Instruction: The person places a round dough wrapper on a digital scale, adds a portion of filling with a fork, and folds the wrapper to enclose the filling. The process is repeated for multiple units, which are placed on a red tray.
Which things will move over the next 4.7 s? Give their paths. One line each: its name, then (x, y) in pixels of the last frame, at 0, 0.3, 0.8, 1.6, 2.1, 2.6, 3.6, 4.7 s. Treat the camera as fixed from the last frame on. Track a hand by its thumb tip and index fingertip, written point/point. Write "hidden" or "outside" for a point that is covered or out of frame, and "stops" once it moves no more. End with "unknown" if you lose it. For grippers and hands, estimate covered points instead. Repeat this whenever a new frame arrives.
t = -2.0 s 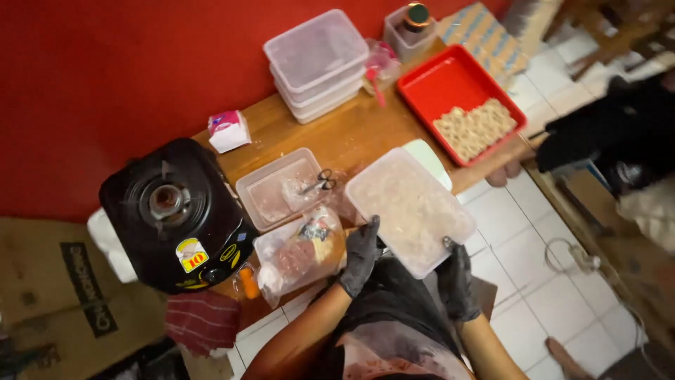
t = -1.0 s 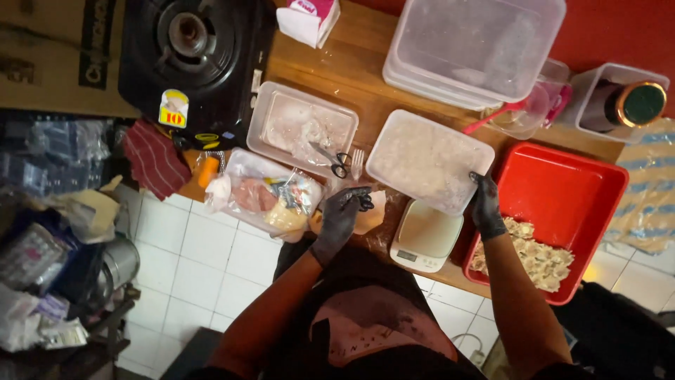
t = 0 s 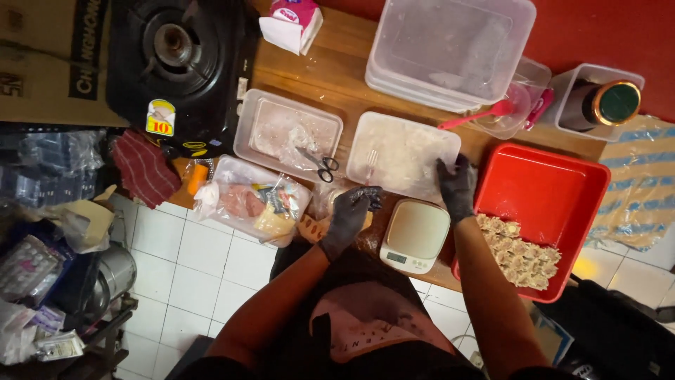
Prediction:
metal fork: (370, 172) (369, 171) (396, 200) (373, 218) (377, 216) (363, 234) (363, 252) (362, 231)
left hand: (369, 195)/(376, 191) (371, 192)/(375, 190) (386, 227)/(393, 226) (348, 244)/(349, 238) (337, 248)/(341, 242) (333, 269)/(336, 264) (327, 279)/(329, 270) (318, 259)/(318, 254)
right hand: (439, 159)/(452, 157) (419, 172)/(419, 164) (391, 213)/(393, 208) (384, 226)/(382, 234) (377, 231)/(374, 228) (363, 253)/(360, 243) (354, 275)/(352, 280) (353, 244)/(348, 245)

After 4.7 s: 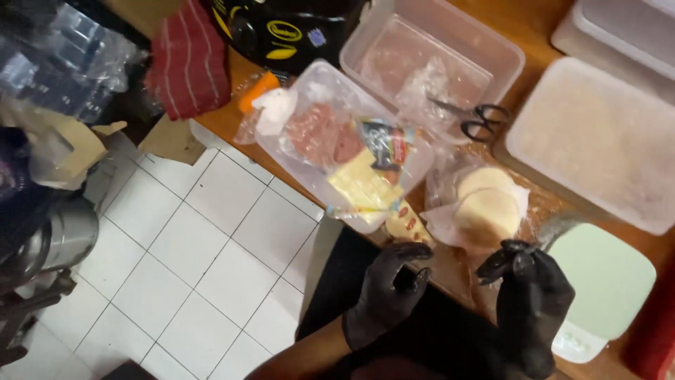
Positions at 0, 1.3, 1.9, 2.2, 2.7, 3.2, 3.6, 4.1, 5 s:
metal fork: (546, 234) (529, 205) (556, 242) (543, 248) (649, 272) (575, 237) (569, 235) (613, 237) (541, 186)
round dough wrapper: (487, 216) (493, 213) (501, 249) (501, 257) (542, 236) (506, 230) (497, 225) (510, 230) (482, 202)
thin white separator sheet: (445, 225) hidden (518, 209) (499, 215) (484, 201) (458, 199) stops
left hand: (427, 269)/(429, 259) (482, 225)/(476, 213) (493, 263)/(505, 247) (498, 265)/(498, 241) (467, 208)/(468, 189) (502, 263)/(509, 245) (486, 248)/(489, 238) (442, 205)/(447, 197) (464, 205)/(468, 180)
right hand: (517, 255)/(495, 258) (509, 226)/(518, 208) (508, 243)/(503, 243) (504, 251)/(496, 251) (567, 259)/(564, 257) (513, 238)/(509, 234) (501, 236)/(499, 233) (540, 241)/(540, 238) (504, 200)/(504, 192)

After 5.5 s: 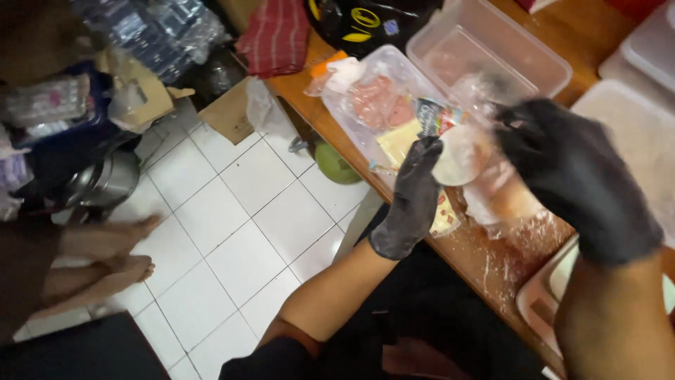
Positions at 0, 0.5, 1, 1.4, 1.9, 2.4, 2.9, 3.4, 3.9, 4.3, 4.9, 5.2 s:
translucent rectangular lid: (638, 139) (638, 139) (638, 139) (638, 139) (638, 139) (638, 139) (638, 139) (638, 139) (652, 156) (672, 143) outside outside
metal fork: (488, 122) (386, 53) (582, 158) (588, 157) (585, 171) (508, 153) (567, 165) outside (630, 260) (667, 249) outside outside
round dough wrapper: (460, 155) (440, 172) (509, 191) (516, 191) (493, 175) (475, 181) (514, 204) (516, 191) (579, 235) (579, 238) (568, 232) (556, 222)
left hand: (440, 147)/(442, 147) (420, 165)/(420, 159) (479, 190)/(483, 174) (493, 184)/(503, 166) (467, 173)/(484, 158) (468, 212)/(453, 179) (495, 214)/(500, 186) (503, 183)/(512, 176) (564, 213)/(590, 217) (565, 217)/(588, 220) (556, 217)/(569, 213) (536, 201)/(553, 203)
right hand: (502, 137)/(499, 129) (437, 98)/(417, 84) (544, 179)/(543, 176) (543, 182)/(543, 183) (562, 193)/(551, 189) (510, 164)/(508, 153) (532, 187)/(533, 182) outside outside outside outside outside

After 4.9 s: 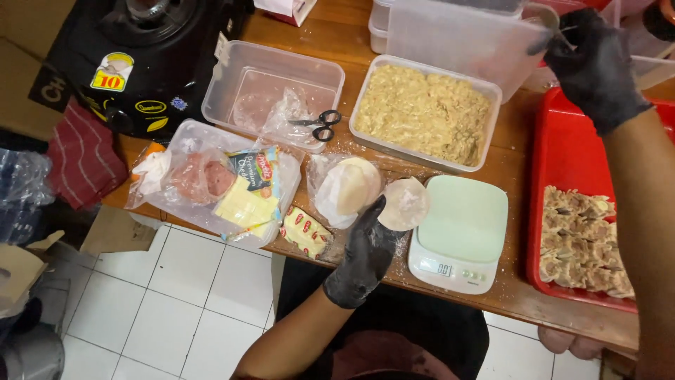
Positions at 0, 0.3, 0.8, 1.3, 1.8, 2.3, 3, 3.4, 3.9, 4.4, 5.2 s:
translucent rectangular lid: (464, 44) (455, 38) (449, 44) stops
metal fork: (559, 40) (548, 37) (503, 69) (466, 97) (459, 111) (459, 131) (467, 129) (448, 125) (448, 123) (433, 163) (430, 216)
round dough wrapper: (402, 204) (394, 198) (403, 185) (408, 181) (408, 179) (409, 184) (397, 193) (396, 199) (392, 193) (389, 181) (401, 206)
left hand: (382, 201)/(399, 185) (367, 193)/(388, 181) (384, 180)/(398, 170) (391, 177)/(402, 167) (395, 201)/(391, 179) (393, 180)/(408, 167) (375, 190)/(386, 173) (374, 197)/(389, 179) (368, 187)/(380, 172) (357, 178)/(378, 164) (378, 193)/(394, 180)
right hand: (539, 43)/(548, 38) (546, 35)/(545, 27) (484, 105)/(480, 93) (485, 98)/(491, 108) (464, 110)/(496, 123) (465, 134)/(460, 121) (467, 131)/(470, 128) (448, 124)/(452, 121) (450, 127)/(453, 118) (456, 174)/(445, 166) (445, 235)/(435, 233)

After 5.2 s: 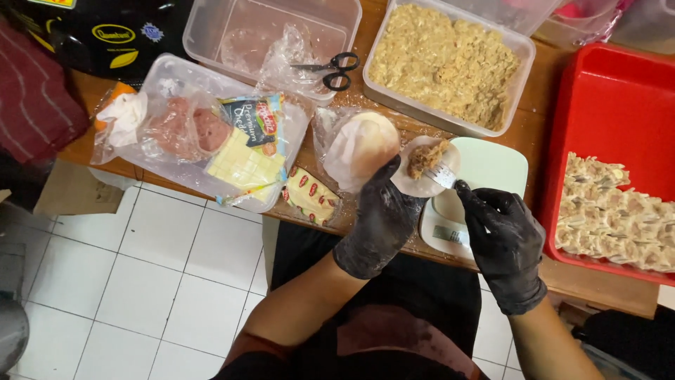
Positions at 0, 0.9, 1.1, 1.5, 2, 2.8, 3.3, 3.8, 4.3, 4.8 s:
metal fork: (448, 179) (436, 179) (444, 178) (437, 175) (492, 90) (475, 100) (485, 123) stops
round dough wrapper: (424, 167) (408, 167) (399, 166) (383, 169) (394, 168) (402, 169) (325, 171) (191, 176) (67, 196) (61, 191)
black rounded square plate: hidden hidden hidden hidden hidden (11, 92) (11, 92) (11, 92) outside (73, 45)
left hand: (400, 151)/(417, 138) (387, 182)/(387, 162) (367, 163)/(380, 136) (350, 159)/(379, 127) (361, 157)/(389, 130) (369, 158)/(397, 126) (289, 166)/(304, 125) (143, 184)/(163, 137) (25, 210)/(26, 196) (59, 185)/(40, 168)
right hand: (470, 200)/(460, 197) (464, 203)/(453, 186) (484, 200)/(474, 177) (469, 200)/(458, 178) (518, 115)/(499, 93) (463, 138)/(461, 104) (358, 158)/(348, 117) (183, 118)/(162, 93) (65, 84)/(52, 85) (94, 57)/(105, 58)

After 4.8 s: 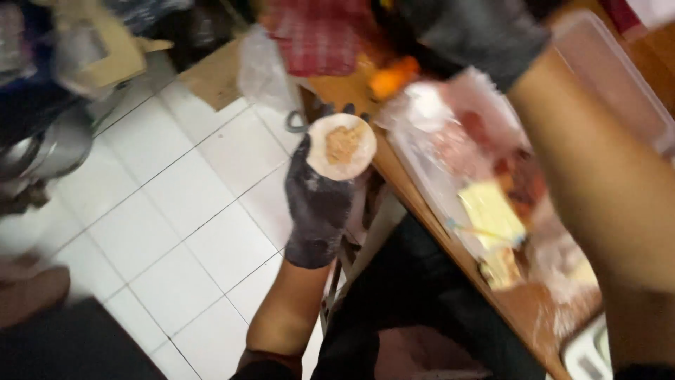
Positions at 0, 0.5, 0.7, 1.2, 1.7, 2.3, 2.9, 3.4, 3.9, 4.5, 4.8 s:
round dough wrapper: (341, 146) (425, 224) (452, 252) (500, 295) (556, 316) (567, 307) (538, 278) (480, 261) (464, 253) (447, 239) (429, 238)
black rounded square plate: (406, 21) (536, 214) (598, 308) (528, 351) (534, 371) outside (644, 326) (639, 123) (552, 96) (586, 121) (553, 120)
left hand: (343, 140)/(342, 117) (400, 220)/(425, 173) (437, 248)/(458, 198) (495, 290)/(512, 247) (558, 305)/(576, 274) (573, 290)/(582, 267) (525, 265)/(550, 233) (463, 246)/(488, 209) (441, 235)/(474, 206) (428, 227)/(450, 191) (408, 230)/(430, 192)

